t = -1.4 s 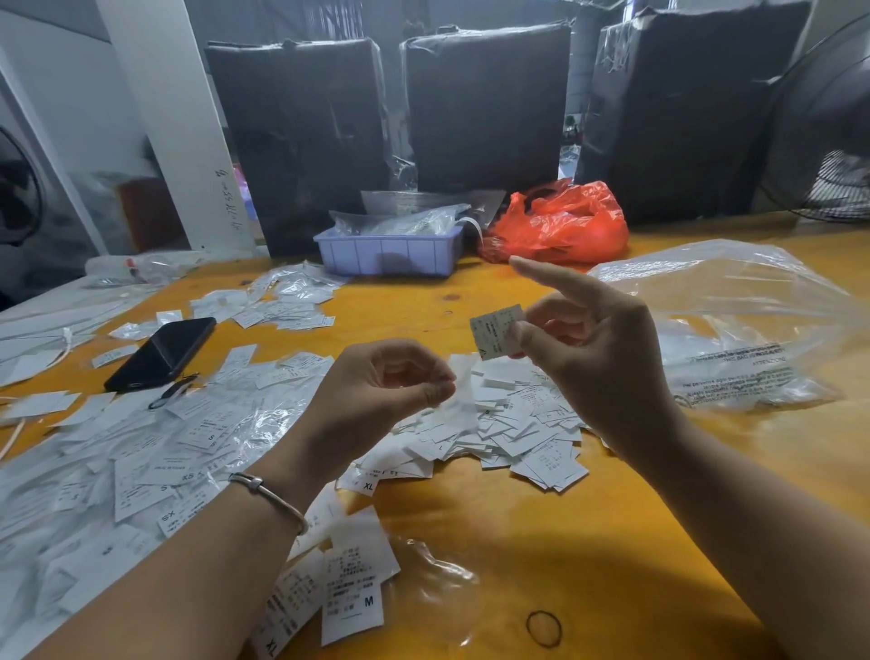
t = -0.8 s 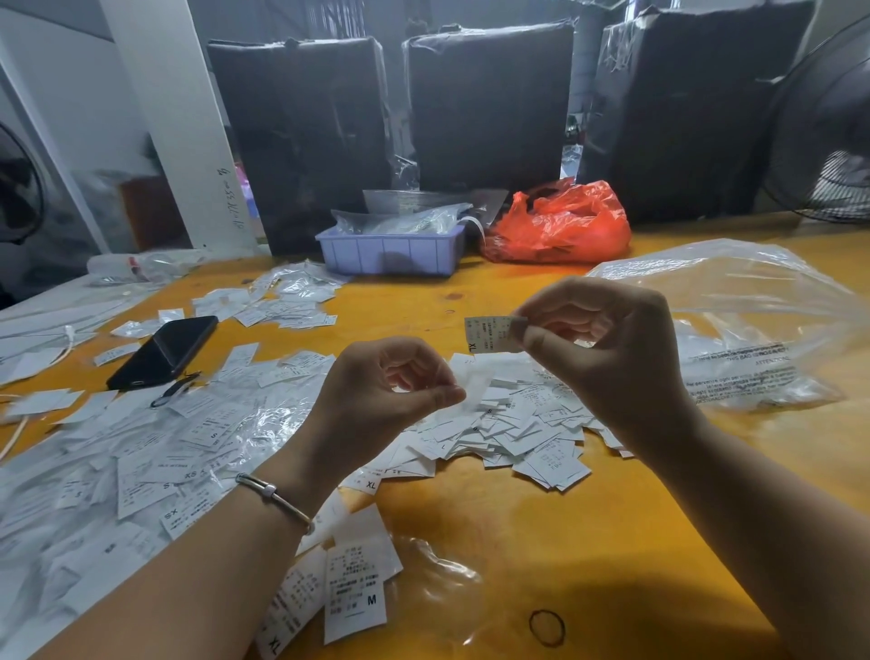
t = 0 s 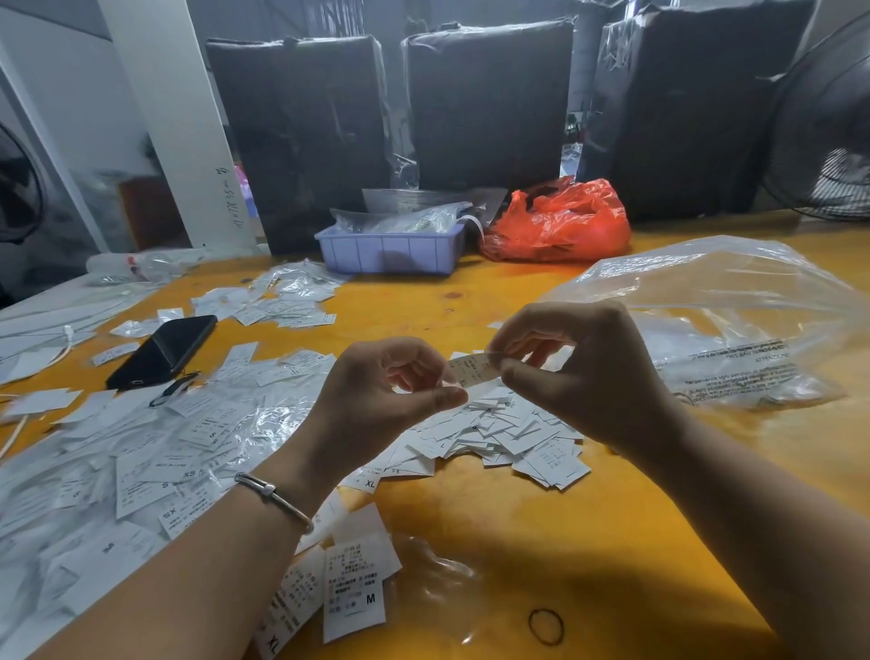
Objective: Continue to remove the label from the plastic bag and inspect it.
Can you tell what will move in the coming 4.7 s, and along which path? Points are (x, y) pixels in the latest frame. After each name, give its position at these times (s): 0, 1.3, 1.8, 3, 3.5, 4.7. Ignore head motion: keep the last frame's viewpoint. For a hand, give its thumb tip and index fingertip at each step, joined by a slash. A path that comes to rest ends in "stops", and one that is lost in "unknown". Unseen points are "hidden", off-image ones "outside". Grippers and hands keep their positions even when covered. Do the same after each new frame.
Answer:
white printed label: (474, 369) (456, 388) (430, 408) hidden hidden hidden
small transparent plastic bag: (462, 388) (452, 395) (433, 405) hidden hidden hidden
small transparent plastic bag: hidden hidden hidden (585, 322) (468, 390) (415, 344)
left hand: (469, 396)/(455, 384) (457, 385)/(450, 379) (444, 383)/(444, 380) (411, 370)/(418, 351) (458, 409)/(465, 384) (407, 339)/(415, 378)
right hand: (496, 360)/(489, 355) (481, 372)/(467, 358) (480, 379)/(475, 378) (586, 324)/(584, 345) (475, 381)/(474, 394) (525, 335)/(527, 335)

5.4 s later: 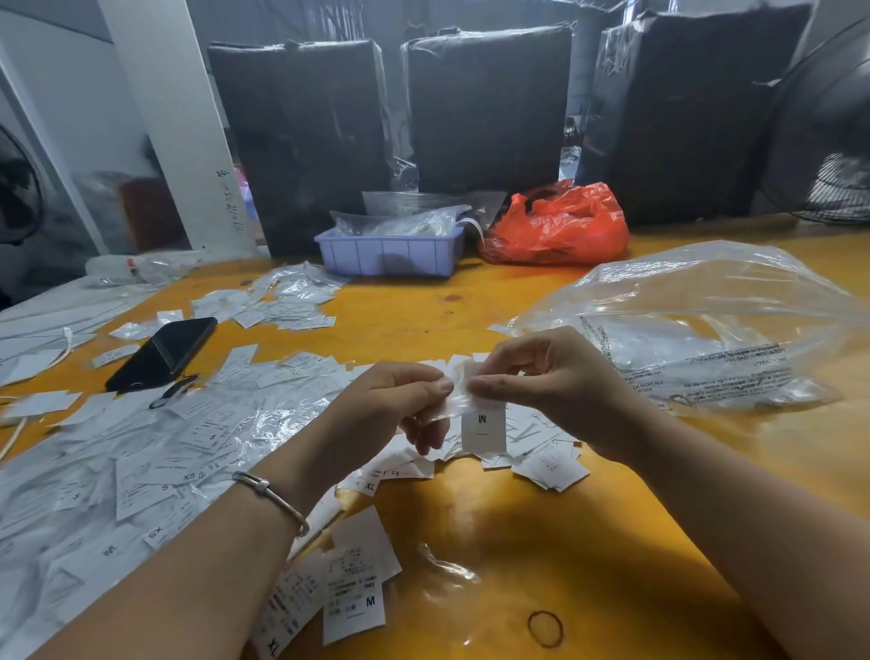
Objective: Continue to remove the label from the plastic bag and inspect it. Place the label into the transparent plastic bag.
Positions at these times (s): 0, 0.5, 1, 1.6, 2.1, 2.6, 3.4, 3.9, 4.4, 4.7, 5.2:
white printed label: (484, 415) (485, 412) (489, 400) (526, 332) (504, 334) (502, 354) (485, 379) (463, 397) (442, 427) (407, 407) hidden
small transparent plastic bag: (451, 395) (463, 381) (462, 394) (454, 404) (450, 403) (453, 405) (454, 407) (453, 410) (442, 427) (407, 407) hidden
left hand: (453, 382)/(441, 427) (435, 367)/(442, 385) (458, 430)/(466, 405) (460, 398)/(458, 394) (462, 397)/(456, 393) (462, 399)/(458, 399) (463, 408)/(466, 408) (468, 412)/(461, 378) (464, 409)/(463, 372) (410, 379)/(441, 371) (325, 387)/(346, 402)
right hand: (468, 385)/(473, 390) (479, 382)/(481, 386) (482, 382)/(480, 380) (520, 345)/(524, 275) (495, 335)/(502, 321) (492, 349)/(489, 343) (480, 382)/(475, 362) (485, 366)/(483, 358) (470, 392)/(466, 381) (543, 338)/(537, 352) (636, 358)/(647, 344)

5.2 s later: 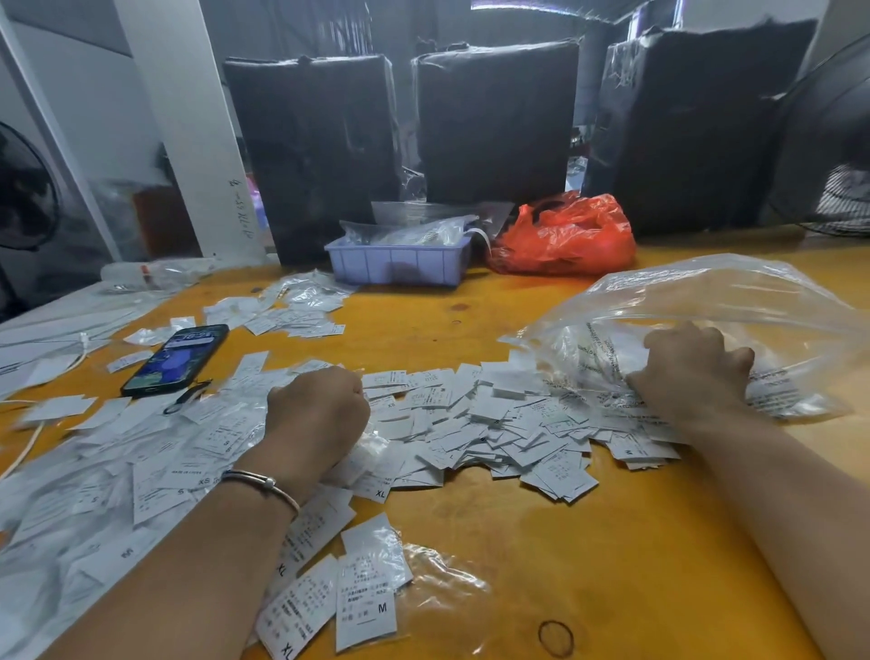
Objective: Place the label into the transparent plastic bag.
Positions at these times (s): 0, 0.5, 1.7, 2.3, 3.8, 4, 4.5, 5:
white printed label: hidden hidden hidden hidden (515, 373) (518, 368) (529, 338) (494, 349)
small transparent plastic bag: hidden hidden (475, 392) (453, 395) (443, 392) (448, 391) (457, 397) (465, 402)
left hand: (336, 395)/(357, 410) (365, 392)/(395, 399) (487, 420)/(480, 376) (446, 403)/(453, 404) (435, 400)/(440, 394) (446, 386)/(437, 394) (454, 391)/(456, 390) (469, 412)/(456, 404)
right hand: (644, 370)/(654, 356) (617, 363)/(615, 351) (485, 396)/(485, 373) (654, 324)/(618, 313) (531, 350)/(523, 361) (524, 376)/(523, 359) (523, 351)/(540, 258) (497, 352)/(498, 303)

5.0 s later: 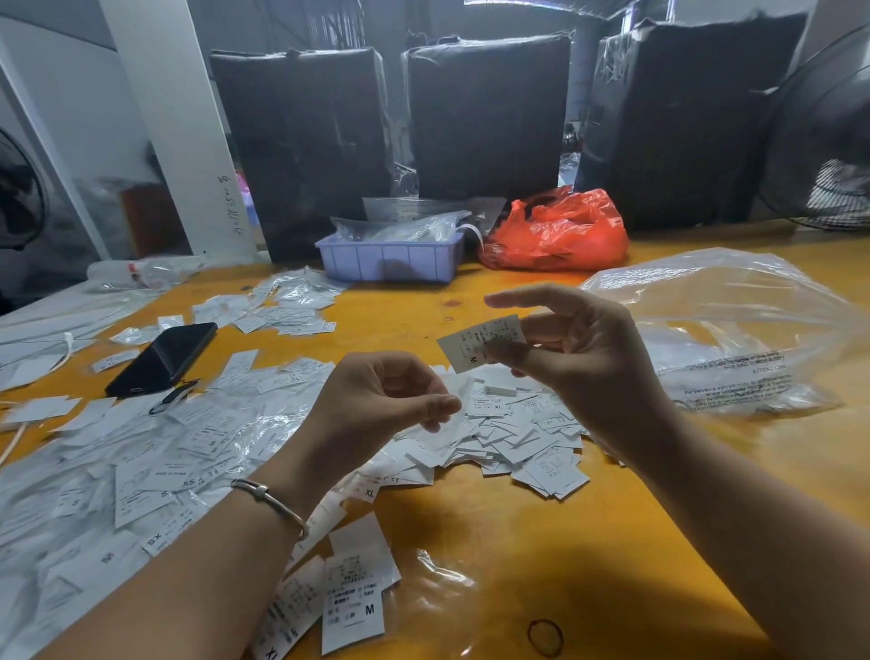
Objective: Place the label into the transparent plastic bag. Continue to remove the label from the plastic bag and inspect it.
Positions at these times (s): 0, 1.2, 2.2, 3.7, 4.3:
white printed label: (483, 344) (501, 379) (470, 348) (463, 356) (479, 346)
left hand: (458, 408)/(446, 401) (441, 405)/(425, 397) (468, 427)/(447, 424) stops
right hand: (486, 347)/(486, 298) (511, 357)/(486, 350) (480, 339)/(472, 277) (475, 344)/(465, 337) (492, 332)/(478, 305)

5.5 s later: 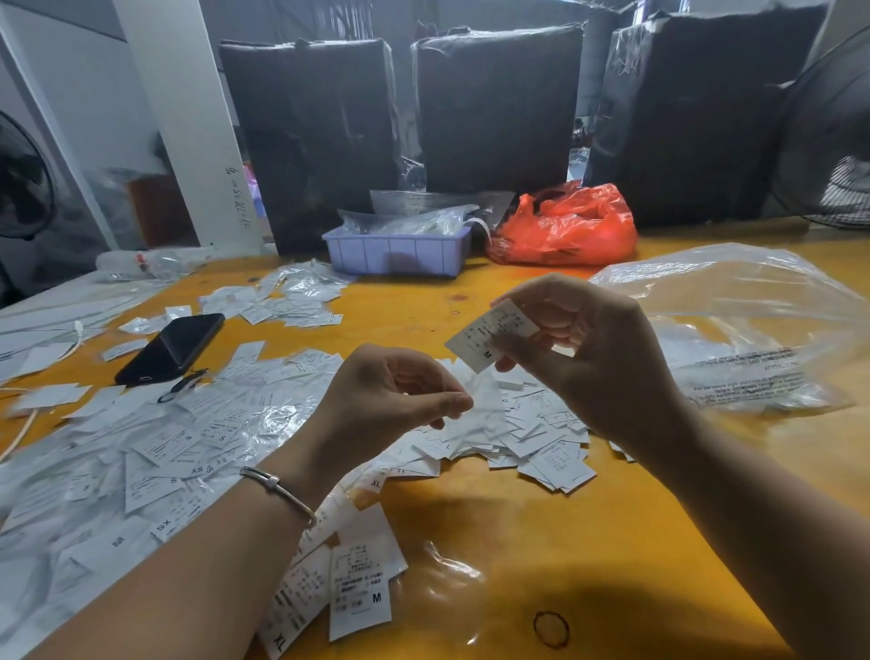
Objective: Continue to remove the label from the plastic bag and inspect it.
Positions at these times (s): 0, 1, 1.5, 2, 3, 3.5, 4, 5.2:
white printed label: (491, 335) (480, 392) (456, 418) (427, 406) hidden hidden hidden hidden
small transparent plastic bag: (477, 407) (469, 407) (456, 418) (427, 406) hidden hidden hidden hidden
small transparent plastic bag: hidden hidden hidden hidden hidden (476, 381) (449, 385) (452, 387)
left hand: (471, 404)/(466, 397) (473, 407)/(472, 402) (471, 398)/(470, 374) (435, 374)/(444, 366) (383, 370)/(398, 378) (464, 421)/(468, 314) (446, 388)/(448, 382) (452, 403)/(443, 403)
right hand: (495, 341)/(496, 313) (490, 378)/(480, 355) (475, 385)/(469, 374) (529, 354)/(532, 372) (670, 347)/(657, 349) (496, 394)/(487, 393) (503, 378)/(494, 357) (485, 435)/(494, 389)

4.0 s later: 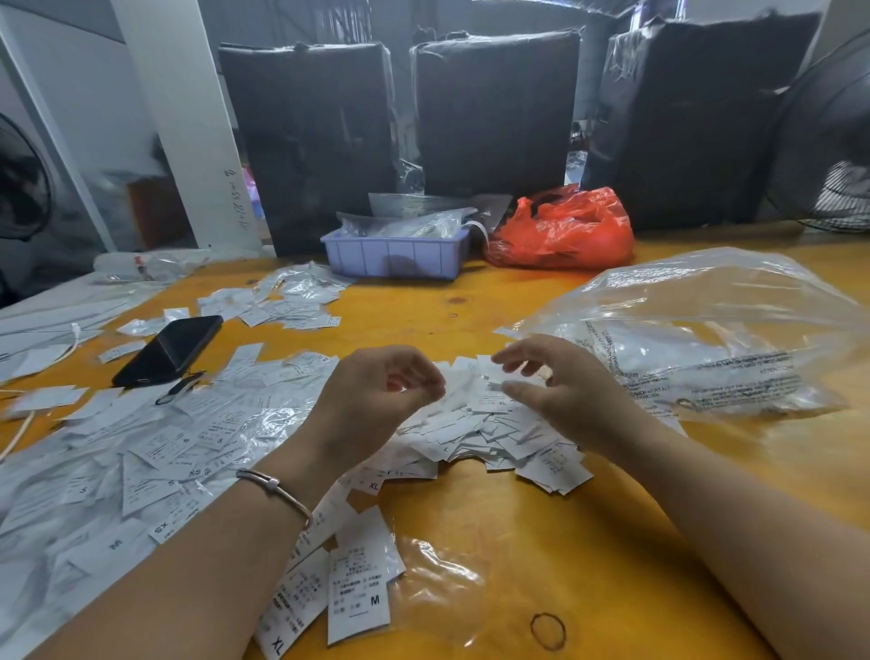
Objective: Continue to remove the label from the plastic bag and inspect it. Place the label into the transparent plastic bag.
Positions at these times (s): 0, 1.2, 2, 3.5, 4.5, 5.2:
white printed label: hidden (492, 414) (509, 374) (493, 367) (521, 338) (489, 332)
small transparent plastic bag: (447, 388) (450, 390) (455, 385) (462, 409) (461, 411) (451, 413)
left hand: (444, 390)/(446, 384) (450, 406)/(441, 405) (446, 394)/(450, 383) (460, 405)/(455, 406) (458, 394)/(458, 408) (460, 390)/(462, 385)
right hand: (500, 381)/(492, 360) (483, 438)/(492, 392) (520, 376)/(511, 351) (519, 357)/(521, 350) (537, 334)/(524, 299) (508, 328)/(506, 261)

